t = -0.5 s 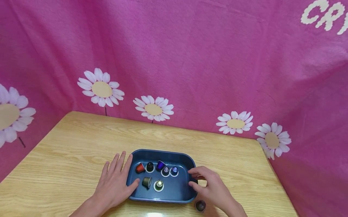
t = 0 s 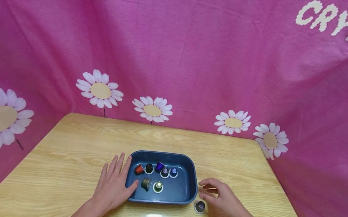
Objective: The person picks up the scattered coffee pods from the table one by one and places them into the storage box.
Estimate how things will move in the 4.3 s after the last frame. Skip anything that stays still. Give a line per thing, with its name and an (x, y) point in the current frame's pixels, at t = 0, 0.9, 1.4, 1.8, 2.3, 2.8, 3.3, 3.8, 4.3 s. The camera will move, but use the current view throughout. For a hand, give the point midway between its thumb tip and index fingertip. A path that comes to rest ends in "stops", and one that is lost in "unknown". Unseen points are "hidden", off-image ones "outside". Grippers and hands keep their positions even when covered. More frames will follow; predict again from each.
dark coffee pod with silver rim: (200, 207) (200, 207) (200, 204) (205, 193) (208, 177) (196, 175) (184, 177) (174, 180) (171, 182)
right hand: (199, 186) (199, 199) (199, 200) (204, 189) (207, 174) (196, 172) (184, 174) (175, 177) (171, 179)

